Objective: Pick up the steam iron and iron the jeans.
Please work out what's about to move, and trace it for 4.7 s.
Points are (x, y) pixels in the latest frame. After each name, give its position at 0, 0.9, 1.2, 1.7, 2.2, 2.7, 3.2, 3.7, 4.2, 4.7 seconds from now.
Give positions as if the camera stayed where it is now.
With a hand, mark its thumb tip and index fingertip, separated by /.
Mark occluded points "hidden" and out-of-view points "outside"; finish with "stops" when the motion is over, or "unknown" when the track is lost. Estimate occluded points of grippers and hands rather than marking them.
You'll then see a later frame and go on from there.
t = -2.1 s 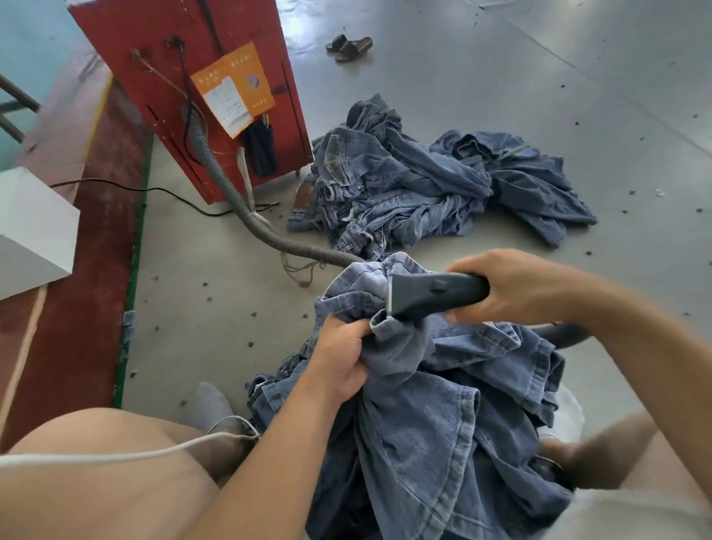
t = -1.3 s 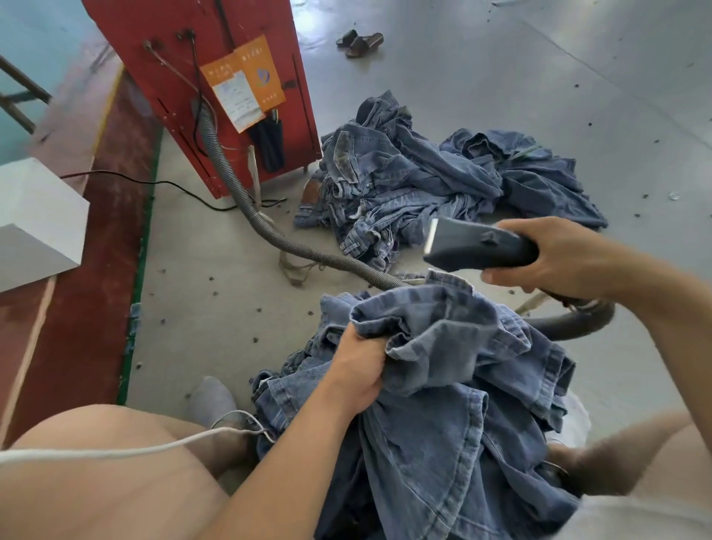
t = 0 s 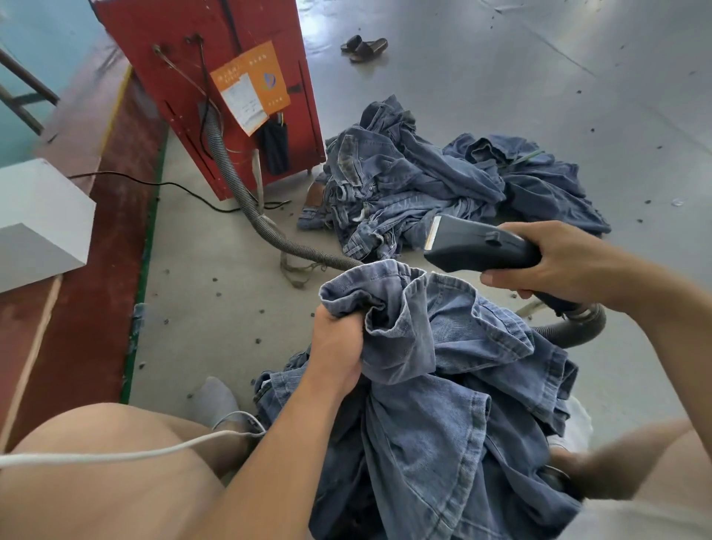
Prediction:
black handheld trimmer with hose: (478, 245) (477, 250) (470, 260) (440, 299) (429, 303) (430, 323) (439, 284) (438, 278) (464, 236) (442, 283)
blue denim jeans: (434, 401) (437, 410) (434, 410) (437, 410) (436, 403) (436, 385) (435, 394) (434, 384) (432, 382) (449, 391)
left hand: (368, 310)/(381, 290) (443, 389)/(438, 344) (410, 356)/(374, 323) (419, 342)/(419, 342) (362, 339)/(338, 325) (358, 314)/(351, 332) (353, 333)/(357, 323) (360, 322)/(354, 321) (365, 314)/(367, 303) (486, 419)/(481, 406)
right hand: (480, 277)/(476, 256) (474, 282)/(474, 264) (472, 290)/(467, 270) (454, 318)/(453, 309) (436, 326)/(427, 305) (454, 342)/(427, 316) (442, 312)/(465, 288) (444, 297)/(451, 283) (468, 256)/(485, 252) (441, 302)/(450, 281)

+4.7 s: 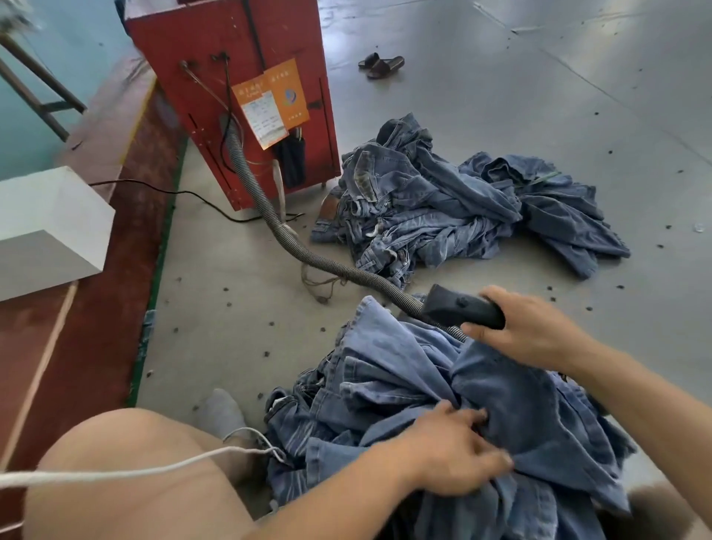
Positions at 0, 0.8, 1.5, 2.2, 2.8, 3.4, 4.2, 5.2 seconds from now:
black handheld trimmer with hose: (462, 308) (491, 355) (465, 281) (441, 311) (458, 295) (515, 257) (481, 304) (467, 314)
blue denim jeans: (467, 423) (456, 426) (454, 406) (464, 421) (468, 422) (468, 419) (470, 424) (469, 431)
left hand: (507, 456)/(500, 440) (377, 424)/(362, 431) (398, 339)/(408, 334) (442, 375)/(466, 341) (381, 348)/(355, 345) (417, 330)/(428, 325) (421, 345)/(435, 320) (408, 344)/(427, 317)
right hand: (461, 329)/(470, 306) (499, 391)/(498, 379) (462, 308)/(473, 288) (436, 357)/(461, 330) (467, 337)/(474, 316) (504, 287)/(536, 266) (484, 328)/(497, 318) (473, 335)/(485, 321)

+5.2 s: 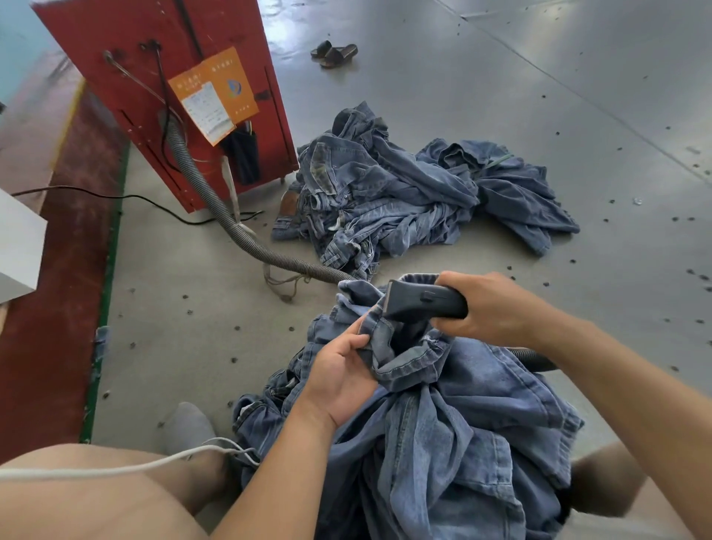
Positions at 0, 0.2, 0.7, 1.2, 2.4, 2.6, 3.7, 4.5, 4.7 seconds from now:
black handheld trimmer with hose: (424, 302) (428, 289) (423, 295) (424, 289) (456, 280) (439, 327) (440, 301) (434, 306) (394, 358)
blue denim jeans: (434, 418) (434, 418) (434, 418) (434, 415) (432, 422) (433, 428) (428, 424) (429, 422) (425, 432)
left hand: (369, 337)/(387, 308) (363, 333)/(378, 304) (369, 336)/(388, 308) (367, 333)/(382, 305) (383, 343)/(379, 331) (383, 338)/(383, 322) (337, 305)/(364, 313) (337, 337)/(343, 338) (346, 330)/(358, 329)
right hand: (431, 322)/(441, 307) (432, 311)/(440, 295) (430, 316)/(433, 295) (429, 313)/(433, 292) (459, 307)/(466, 288) (454, 346)/(451, 329) (448, 324)/(453, 306) (443, 329)/(443, 308) (409, 372)/(406, 346)

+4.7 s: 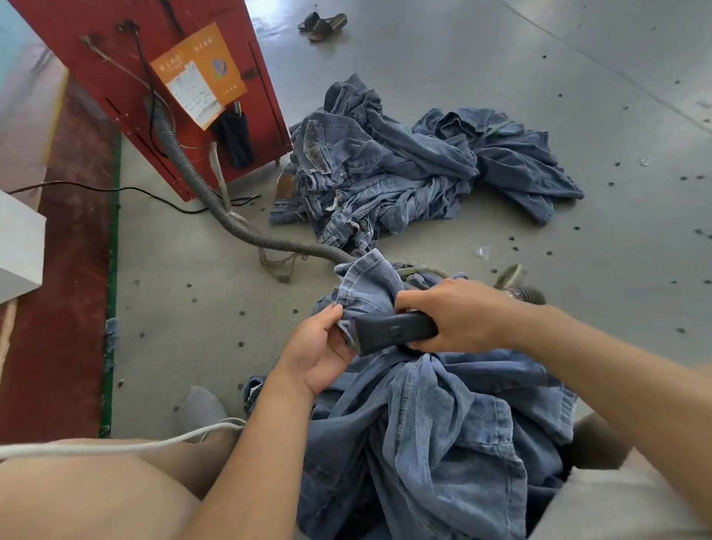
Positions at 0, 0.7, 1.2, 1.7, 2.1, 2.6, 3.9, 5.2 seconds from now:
black handheld trimmer with hose: (394, 331) (408, 307) (421, 277) (434, 344) (456, 241) (449, 236) (424, 242) (420, 269)
blue denim jeans: (428, 401) (432, 398) (426, 401) (430, 393) (423, 368) (426, 380) (429, 384) (434, 389)
left hand: (346, 306)/(358, 305) (380, 325)/(389, 327) (475, 434)/(521, 417) (372, 288)/(376, 300) (352, 274)/(367, 269) (364, 280)/(351, 276) (405, 291)/(391, 281) (355, 305)/(352, 258)
right hand: (409, 343)/(405, 318) (419, 328)/(412, 303) (425, 310)/(429, 282) (458, 373)/(454, 350) (456, 280)/(465, 262) (449, 271)/(449, 239) (425, 274)/(430, 250) (424, 292)/(437, 276)

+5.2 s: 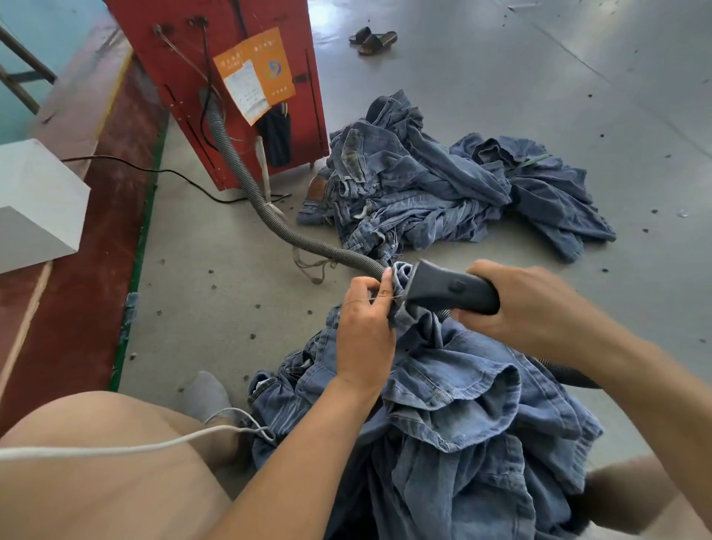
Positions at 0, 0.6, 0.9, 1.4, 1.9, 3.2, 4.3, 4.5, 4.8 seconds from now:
black handheld trimmer with hose: (452, 289) (469, 269) (477, 267) (475, 259) (480, 252) (459, 257) (518, 236) (466, 273) (503, 236)
left hand: (378, 315)/(382, 269) (427, 317)/(403, 264) (401, 297)/(377, 265) (431, 306)/(413, 293) (426, 310)/(435, 295) (450, 309)/(469, 316) (364, 270)/(408, 280) (417, 282)/(455, 310) (367, 278)/(401, 284)
right hand: (452, 312)/(467, 299) (469, 290)/(491, 283) (474, 292)/(494, 282) (472, 280)/(491, 275) (475, 275)/(494, 268) (439, 294)/(477, 280) (506, 286)/(512, 254) (471, 322)/(465, 281) (490, 273)/(502, 235)

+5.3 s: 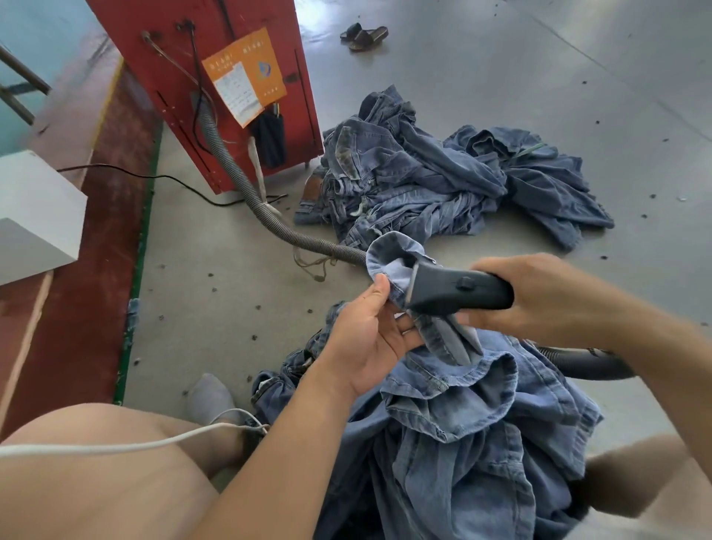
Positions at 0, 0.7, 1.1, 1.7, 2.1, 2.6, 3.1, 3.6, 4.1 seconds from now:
black handheld trimmer with hose: (458, 291) (476, 234) (461, 248) (469, 268) (446, 227) (447, 344) (450, 363) (454, 293) (450, 286)
blue denim jeans: (445, 403) (446, 404) (444, 406) (440, 401) (442, 403) (438, 423) (435, 416) (430, 410) (428, 415)
left hand: (386, 280)/(421, 281) (356, 283)/(389, 286) (425, 314)/(363, 288) (339, 309)/(355, 287) (373, 315)/(398, 299) (371, 366)/(395, 364) (365, 399)/(346, 405) (338, 315)/(354, 307) (367, 301)/(369, 306)
right hand: (457, 318)/(465, 302) (467, 265)/(475, 249) (453, 283)/(473, 275) (470, 302)/(472, 283) (438, 264)/(450, 252) (462, 370)/(464, 347) (466, 388)/(458, 359) (463, 328)/(462, 295) (449, 321)/(450, 293)

